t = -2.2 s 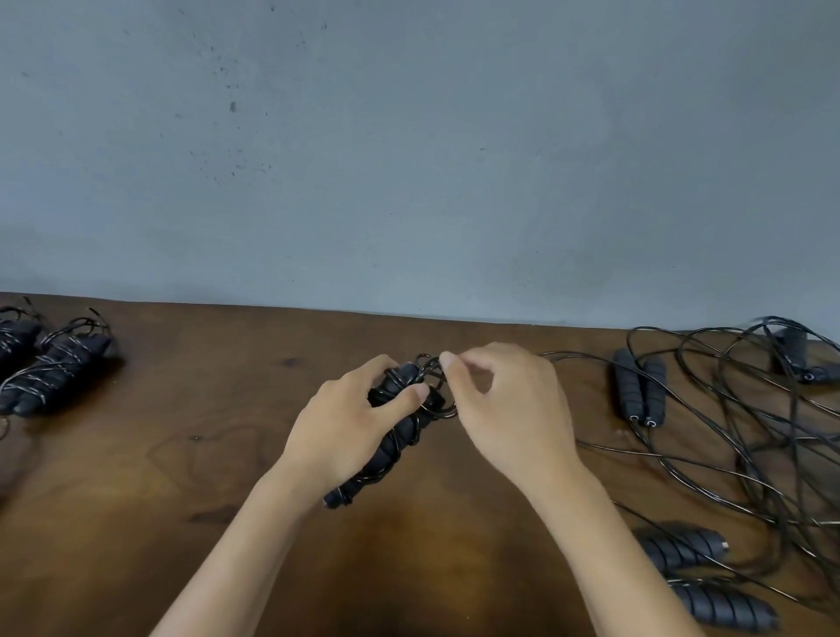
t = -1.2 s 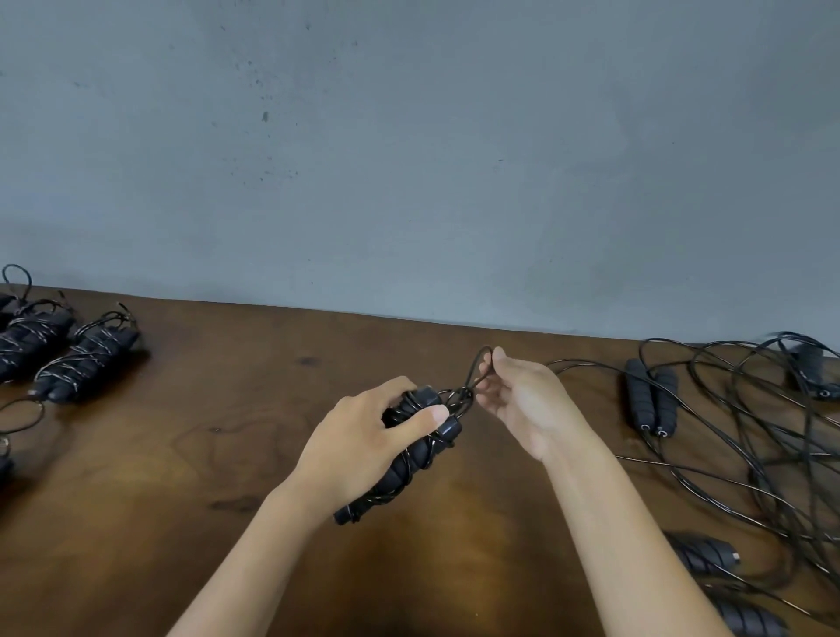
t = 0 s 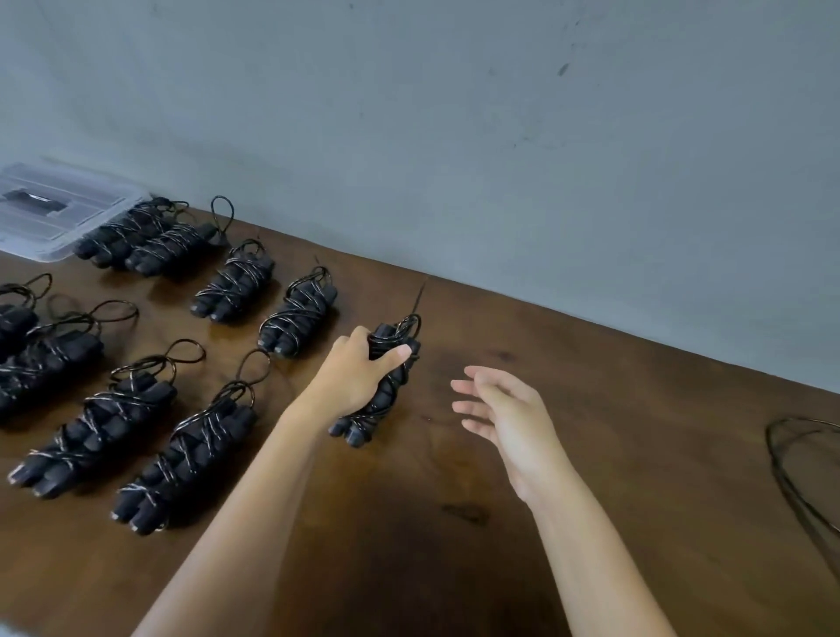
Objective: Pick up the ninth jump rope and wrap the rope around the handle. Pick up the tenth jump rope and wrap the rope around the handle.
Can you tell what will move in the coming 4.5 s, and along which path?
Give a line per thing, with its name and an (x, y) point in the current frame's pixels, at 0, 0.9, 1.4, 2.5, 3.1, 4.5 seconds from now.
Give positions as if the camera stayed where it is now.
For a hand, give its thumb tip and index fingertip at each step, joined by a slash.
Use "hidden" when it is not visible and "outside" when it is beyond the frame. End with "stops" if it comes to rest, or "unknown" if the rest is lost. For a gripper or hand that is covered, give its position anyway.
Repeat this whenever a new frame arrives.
black jump rope with foam handles: (375, 384) (331, 310) hidden hidden hidden hidden
black jump rope with foam handles: (787, 475) (787, 475) (787, 475) (787, 475) outside outside
left hand: (406, 342)/(379, 352) (395, 314)/(361, 311) (496, 348)/(486, 335) outside outside outside
right hand: (483, 376)/(465, 369) (446, 354)/(434, 346) (541, 387)/(528, 376) outside outside outside

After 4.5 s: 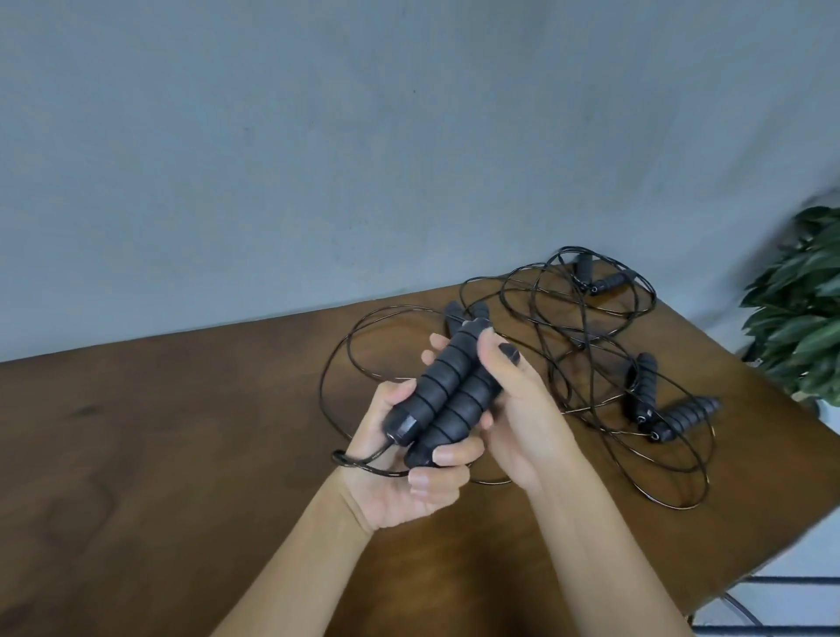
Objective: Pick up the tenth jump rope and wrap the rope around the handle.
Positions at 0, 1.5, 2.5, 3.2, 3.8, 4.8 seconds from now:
black jump rope with foam handles: (453, 391) (408, 301) (403, 286) (364, 300) (197, 290) (115, 334)
left hand: (446, 385)/(500, 422) (408, 300)/(450, 311) (433, 322)/(470, 347) (374, 315)/(427, 342) (228, 296)/(260, 314) (118, 354)/(165, 383)
right hand: (478, 333)/(457, 334) (380, 226)/(386, 224) (368, 216)/(371, 216) (313, 238)/(321, 232) (240, 273)/(233, 311) (147, 359)/(165, 323)

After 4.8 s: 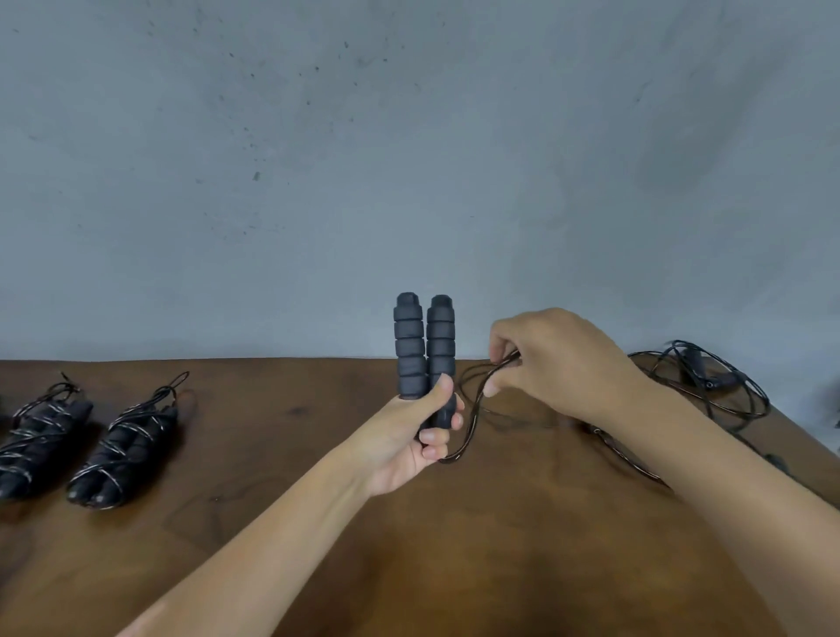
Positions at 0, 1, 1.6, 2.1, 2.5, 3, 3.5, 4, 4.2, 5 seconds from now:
black jump rope with foam handles: (425, 361) (501, 424) (520, 438) (443, 382) (408, 373) (388, 376) (410, 374) (447, 404) (449, 408) (406, 371)
left hand: (457, 378)/(458, 404) (504, 423)/(513, 489) (516, 504)/(501, 512) (467, 418)/(468, 426) (436, 396)/(441, 403) (406, 384)/(417, 401) (405, 374)/(438, 403) (458, 408)/(432, 464) (456, 435)/(440, 452) (421, 380)/(441, 406)
right hand: (482, 385)/(497, 362) (431, 365)/(433, 348) (464, 415)/(461, 419) (474, 413)/(473, 429) (450, 419)/(441, 439) (434, 432)/(429, 442) (433, 373)/(408, 365) (414, 380)/(415, 363) (412, 374)/(414, 371) (436, 390)/(438, 412)

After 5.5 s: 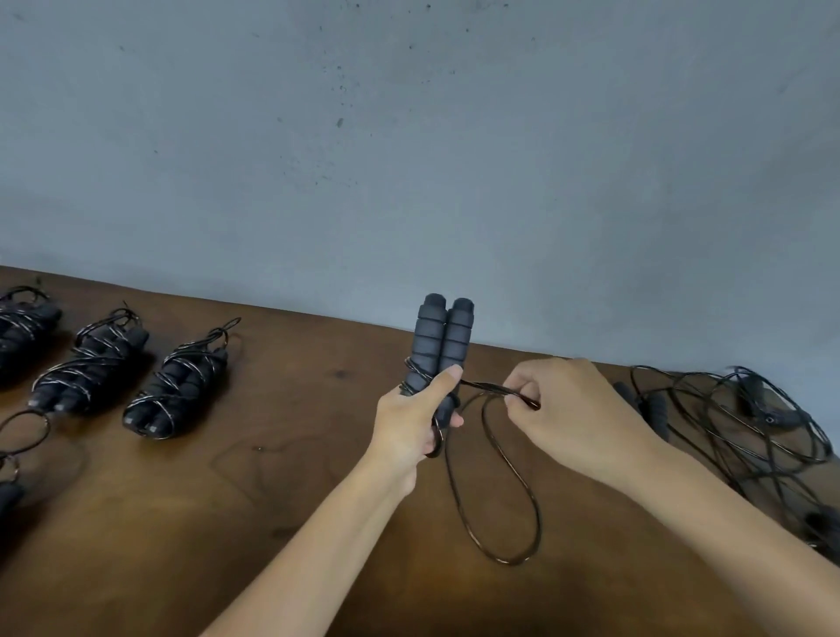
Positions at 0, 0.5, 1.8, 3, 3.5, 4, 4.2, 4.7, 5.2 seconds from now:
black jump rope with foam handles: (437, 361) (473, 390) (441, 347) (501, 383) (496, 380) (445, 350) (440, 348) (464, 362) (517, 389)
left hand: (456, 370)/(450, 388) (487, 415)/(457, 428) (460, 355)/(454, 385) (511, 418)/(467, 434) (495, 428)/(469, 440) (457, 361)/(461, 388) (456, 353)/(458, 380) (480, 369)/(468, 398) (521, 410)/(478, 441)
right hand: (508, 391)/(499, 403) (494, 353)/(493, 356) (506, 358)/(509, 394) (498, 327)/(500, 314) (504, 329)/(507, 337) (520, 329)/(509, 342) (531, 321)/(516, 325) (576, 289)/(545, 288) (550, 296)/(540, 292)

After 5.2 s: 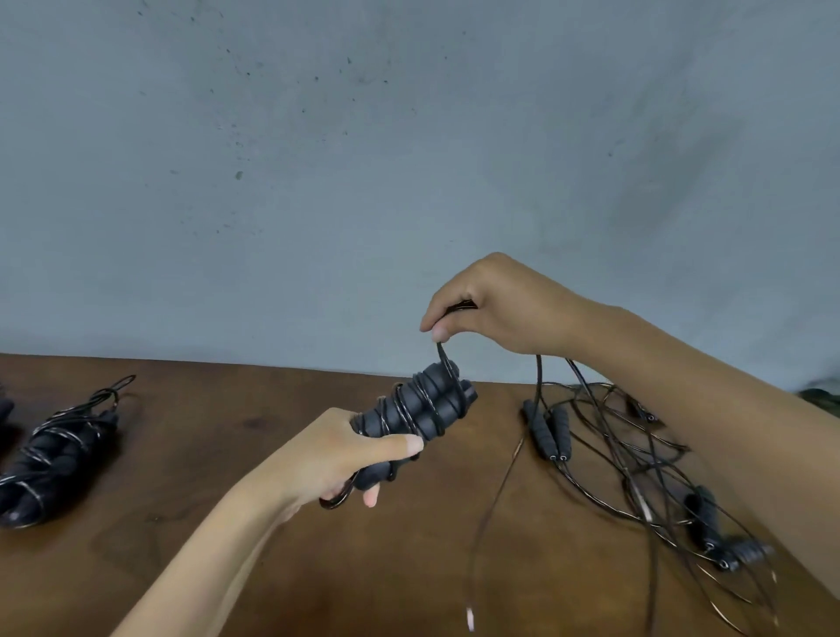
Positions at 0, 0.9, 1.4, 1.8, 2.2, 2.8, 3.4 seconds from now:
black jump rope with foam handles: (412, 418) (405, 413) (363, 399) (410, 427) (468, 458) (481, 440) (431, 402)
left hand: (418, 437)/(383, 473) (410, 433)/(406, 473) (381, 401)/(376, 434) (428, 454)/(380, 468) (452, 490)/(399, 453) (467, 490)/(450, 412) (441, 465)/(429, 417)
right hand: (433, 330)/(425, 327) (451, 376)/(455, 409) (454, 418)/(456, 440) (474, 416)/(445, 425) (455, 442)/(469, 410) (417, 396)/(421, 376) (423, 431)/(409, 430)

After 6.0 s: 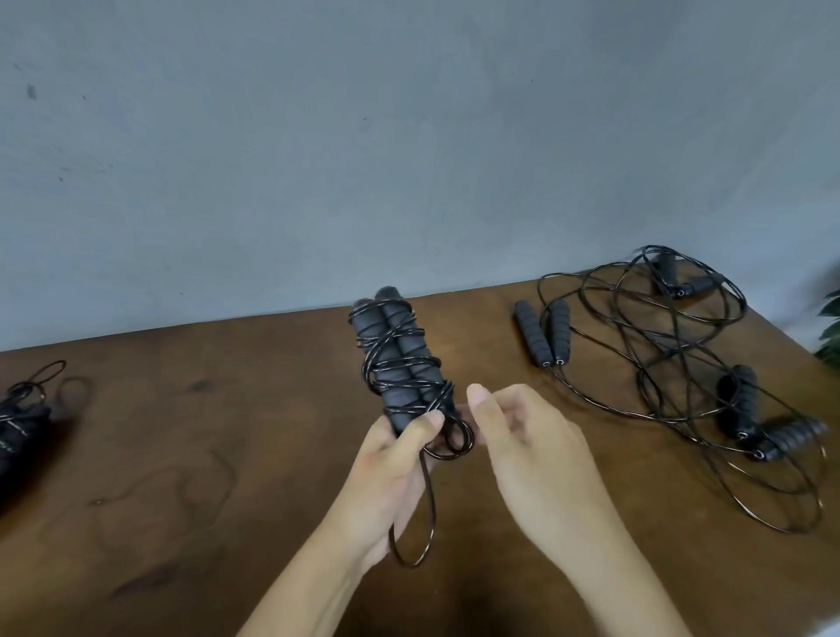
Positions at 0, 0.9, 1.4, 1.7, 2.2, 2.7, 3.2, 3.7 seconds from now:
black jump rope with foam handles: (400, 365) (482, 397) (514, 444) (506, 449) (490, 447) (494, 470) (406, 448) (352, 461)
left hand: (448, 409)/(464, 404) (566, 450)/(405, 340) (571, 478)/(511, 446) (574, 439)/(518, 442) (537, 391)/(505, 414) (502, 383)/(527, 416) (416, 372)/(421, 394) (352, 384)/(371, 402)
right hand: (473, 384)/(470, 410) (518, 412)/(507, 416) (515, 452)/(514, 401) (530, 400)/(522, 360) (551, 390)/(551, 434) (556, 372)/(556, 431) (504, 389)/(462, 351) (419, 376)/(405, 345)

